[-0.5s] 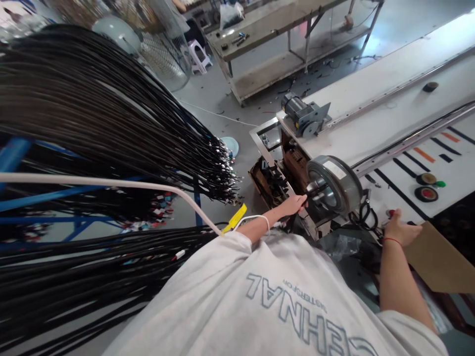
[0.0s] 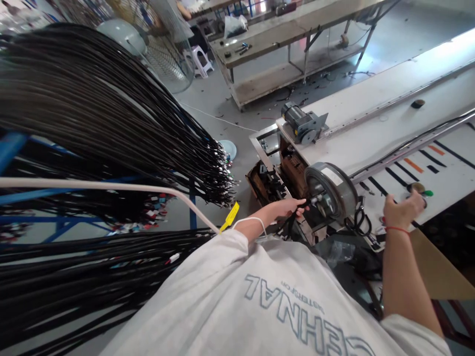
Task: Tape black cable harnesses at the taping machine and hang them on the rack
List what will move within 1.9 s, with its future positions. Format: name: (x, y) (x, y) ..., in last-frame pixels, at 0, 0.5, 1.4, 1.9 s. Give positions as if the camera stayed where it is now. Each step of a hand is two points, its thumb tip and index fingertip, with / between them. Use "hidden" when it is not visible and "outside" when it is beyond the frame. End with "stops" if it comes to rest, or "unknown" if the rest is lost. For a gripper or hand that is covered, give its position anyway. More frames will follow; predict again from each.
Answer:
black cable harness: (304, 205) (300, 201) (293, 195) (302, 188)
black-handled scissors: (361, 219) (346, 215) (317, 208) (365, 215)
right hand: (386, 195)/(404, 190) (326, 155)/(323, 169) (312, 198)/(297, 218) (354, 219)/(358, 226)

